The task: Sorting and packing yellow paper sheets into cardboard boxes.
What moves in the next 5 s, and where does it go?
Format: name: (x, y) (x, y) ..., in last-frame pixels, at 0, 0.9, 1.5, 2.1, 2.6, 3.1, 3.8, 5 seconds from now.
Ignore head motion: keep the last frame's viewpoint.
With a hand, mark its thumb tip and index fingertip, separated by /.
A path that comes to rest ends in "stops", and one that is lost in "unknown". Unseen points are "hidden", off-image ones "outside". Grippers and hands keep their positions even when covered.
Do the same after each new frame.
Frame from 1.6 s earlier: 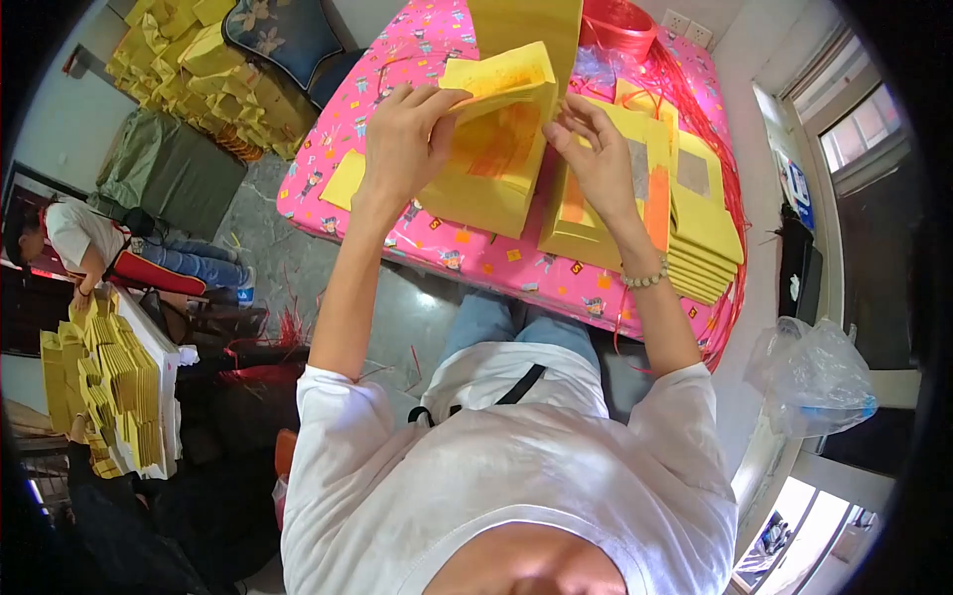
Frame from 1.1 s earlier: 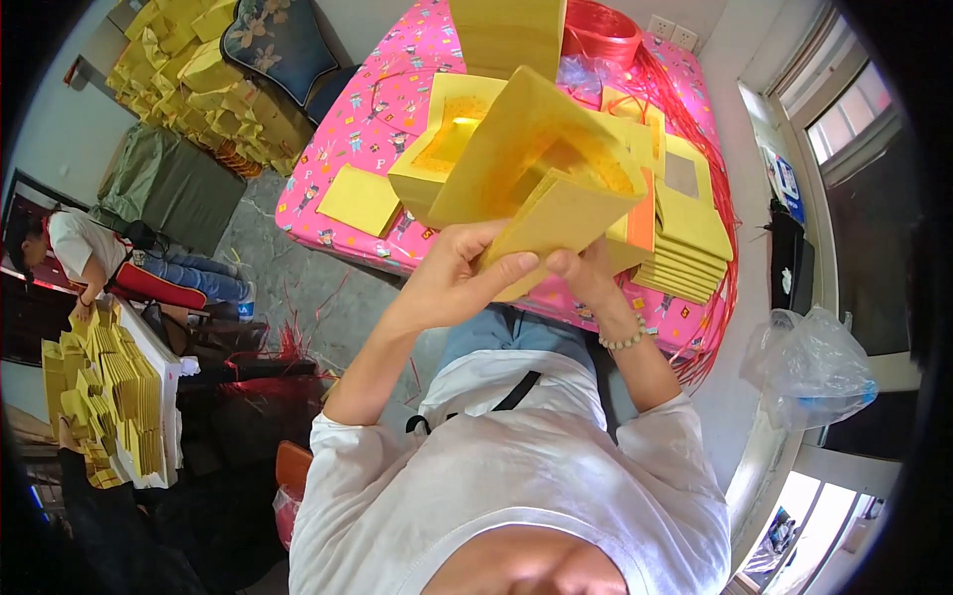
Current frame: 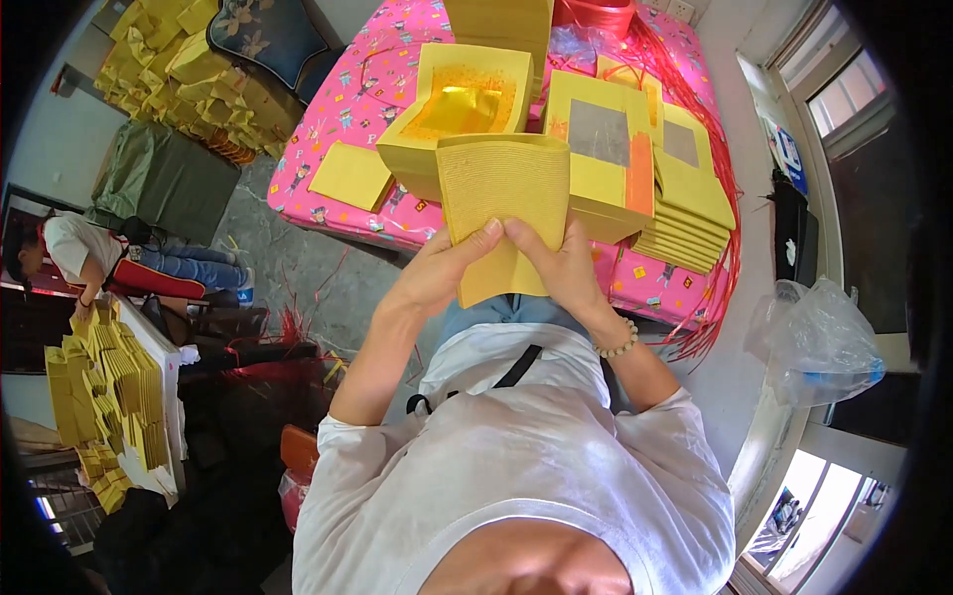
bunch of yellow gold-foil paper sheets: (505, 208) (514, 221) (522, 228) (530, 229) (523, 213) (513, 203) (494, 222) (507, 256)
left hand: (495, 223)/(512, 209) (482, 226)/(461, 223) (485, 232)/(466, 218) (499, 228)/(499, 208) (497, 195)/(498, 167) (485, 182)/(488, 162) (461, 214)/(456, 184) (473, 249)/(469, 221)
right hand: (509, 227)/(509, 198) (530, 234)/(528, 206) (547, 221)/(530, 214) (561, 210)/(544, 201) (565, 153)/(542, 154) (545, 193)/(530, 198) (524, 254)/(516, 249) (553, 216)/(538, 219)

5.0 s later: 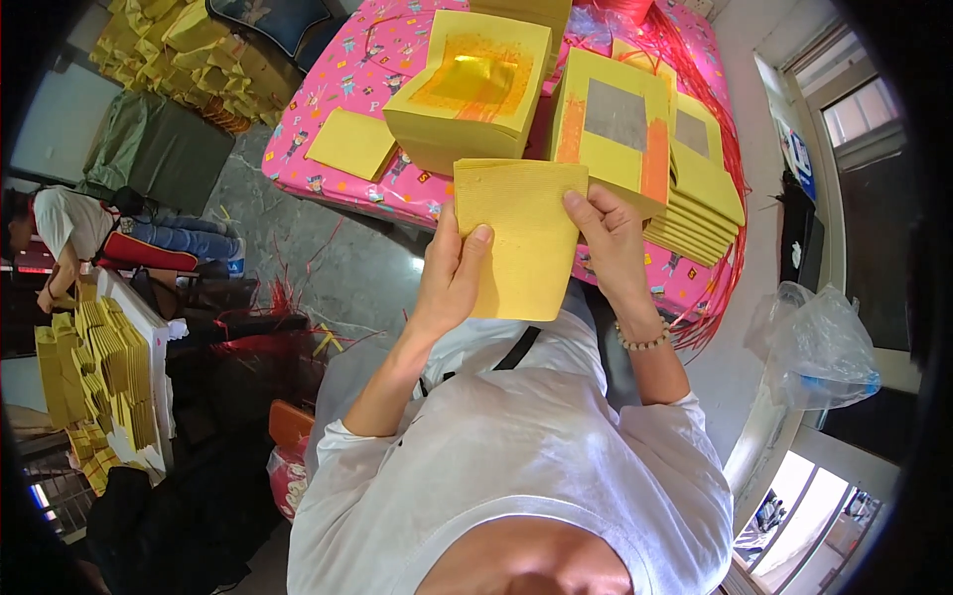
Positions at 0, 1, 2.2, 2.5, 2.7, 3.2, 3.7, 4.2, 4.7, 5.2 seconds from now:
bunch of yellow gold-foil paper sheets: (518, 235) (490, 238) (365, 224) (280, 157) (286, 132) (324, 136) (329, 140) (336, 130) stops
left hand: (484, 225)/(480, 196) (457, 223)/(457, 195) (378, 244)/(381, 226) (324, 189)/(324, 179) (318, 153)/(315, 147) (345, 150)/(340, 150) (350, 149)/(339, 155) (353, 151)/(303, 152) (378, 131)/(371, 120) (399, 137)/(369, 119)
right hand: (569, 197)/(553, 198) (527, 239)/(519, 240) (470, 253)/(465, 249) (499, 247)/(494, 234) (517, 257)/(509, 246) (527, 265)/(521, 253) (525, 275)/(519, 264) (533, 283)/(528, 272) (549, 234)/(544, 224) (513, 139)/(521, 122)

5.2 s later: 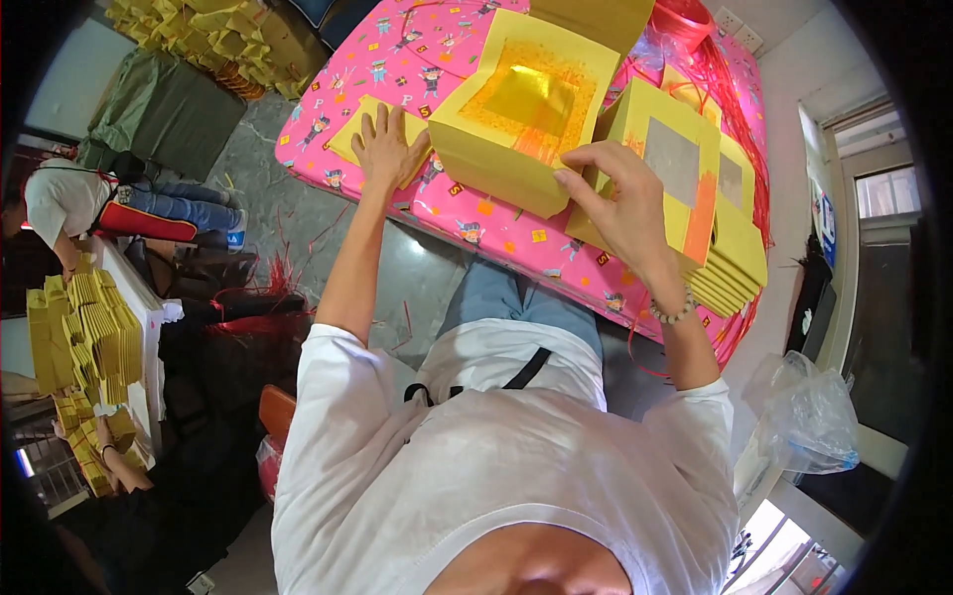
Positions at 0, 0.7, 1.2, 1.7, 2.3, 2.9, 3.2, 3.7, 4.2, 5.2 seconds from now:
bunch of yellow gold-foil paper sheets: (527, 92) (522, 89) (532, 86) (533, 88) (532, 88) (536, 84) (543, 73) (555, 51) (619, 168) (584, 234)
left hand: (428, 135)/(397, 110) (401, 108)/(374, 93) (494, 141)/(489, 105) (488, 138)/(481, 118) (493, 138)/(483, 121) (503, 139)/(484, 113) (528, 135)/(501, 91) (521, 88)/(517, 73) (592, 236)/(606, 213) (575, 261)/(575, 230)
right hand: (569, 175)/(579, 158) (567, 156)/(571, 156) (567, 152)/(573, 155) (559, 173)/(572, 160) (564, 164)/(571, 159) (571, 150)/(576, 142) (578, 123)/(583, 118) (612, 111)/(644, 79) (601, 268)/(614, 180) (610, 278)/(608, 239)

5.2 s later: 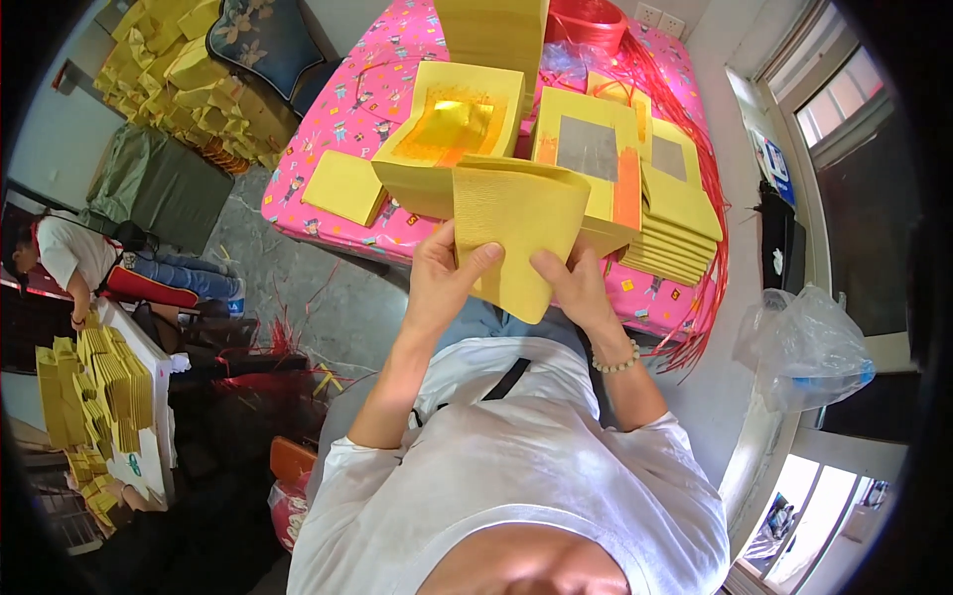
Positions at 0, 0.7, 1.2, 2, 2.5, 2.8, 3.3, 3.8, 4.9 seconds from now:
bunch of yellow gold-foil paper sheets: (517, 228) (502, 235) (521, 241) (533, 215) (538, 212) (528, 225) (485, 257) (452, 270) (380, 256)
left hand: (500, 244)/(497, 220) (488, 243)/(484, 217) (501, 242)/(486, 210) (519, 194)/(515, 168) (525, 189)/(524, 171) (507, 214)/(501, 183) (462, 247)/(455, 215) (424, 265)/(409, 228) (356, 258)/(340, 234)
right hand: (533, 251)/(529, 221) (529, 244)/(521, 223) (553, 242)/(541, 225) (566, 190)/(549, 181) (572, 181)/(557, 169) (570, 191)/(557, 175) (529, 225)/(519, 221) (478, 259)/(467, 258) (439, 288)/(441, 289)

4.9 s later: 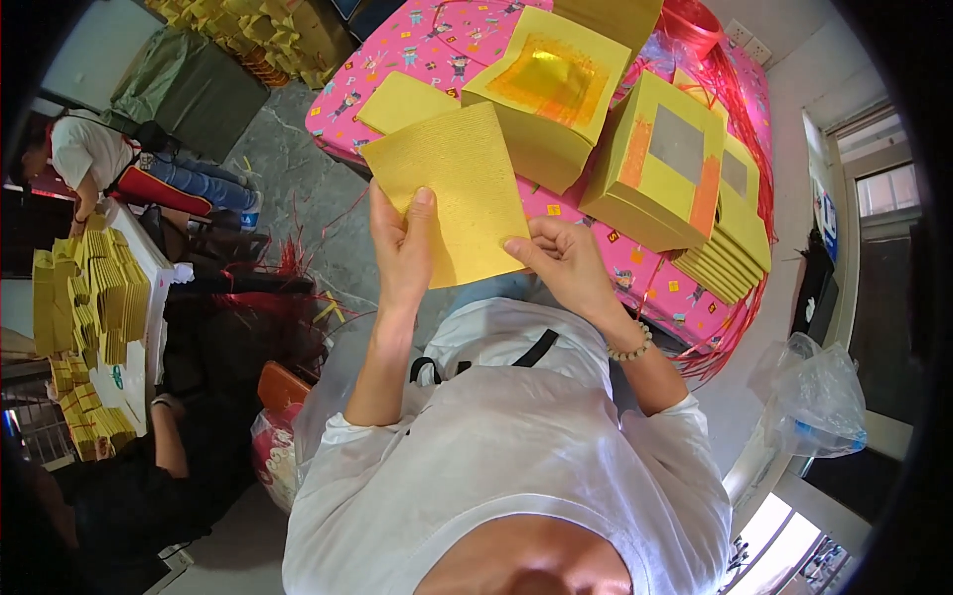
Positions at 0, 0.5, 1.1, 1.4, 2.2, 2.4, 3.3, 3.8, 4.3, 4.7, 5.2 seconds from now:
bunch of yellow gold-foil paper sheets: (451, 193) (489, 232) (478, 234) (450, 228) (390, 113) (397, 104) (415, 109) (411, 92) stops
left hand: (427, 189)/(411, 160) (466, 225)/(454, 183) (455, 225)/(447, 193) (432, 225)/(424, 197) (375, 121)/(365, 111) (387, 109)/(378, 103) (402, 117)/(368, 114) (440, 88)/(424, 67) (506, 111)/(508, 85) (510, 115)/(507, 94) (509, 121)/(503, 97)
right hand: (510, 243)/(507, 244) (535, 199)/(526, 204) (526, 223)/(522, 231) (497, 237)/(497, 245) (551, 239)/(552, 230) (556, 242)/(556, 234) (579, 241)/(577, 230) (593, 145)/(605, 128) (583, 145)/(597, 127) (589, 150)/(601, 131) (593, 140)/(600, 136)

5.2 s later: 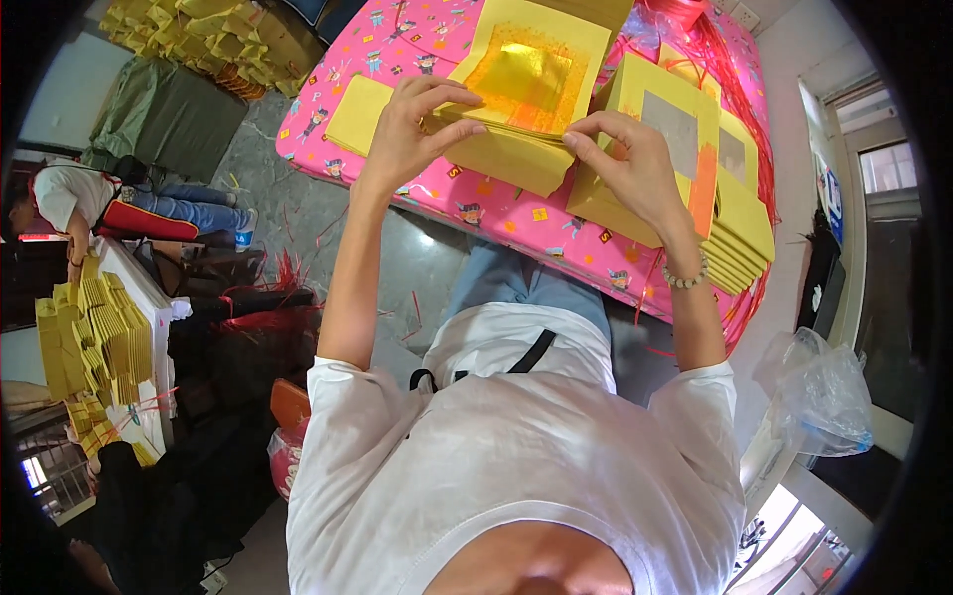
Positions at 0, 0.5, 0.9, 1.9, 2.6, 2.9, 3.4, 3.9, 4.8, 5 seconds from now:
bunch of yellow gold-foil paper sheets: (524, 71) (524, 74) (525, 73) (523, 70) (521, 69) (523, 66) (525, 66) (523, 68) (582, 85) (589, 114)
left hand: (479, 128)/(470, 101) (485, 119)/(468, 105) (485, 107)/(468, 105) (480, 107)/(465, 105) (477, 105)/(461, 104) (476, 102)/(462, 103) (474, 102)/(460, 104) (477, 104)/(461, 100) (524, 103)/(527, 74) (548, 136)/(553, 105)
right hand: (574, 142)/(582, 135) (578, 129)/(583, 127) (571, 146)/(583, 127) (572, 135)/(580, 126) (575, 153)/(580, 111) (588, 150)/(589, 93) (588, 137)/(592, 95) (576, 118)/(571, 95) (592, 156)/(627, 64) (583, 208)/(609, 110)

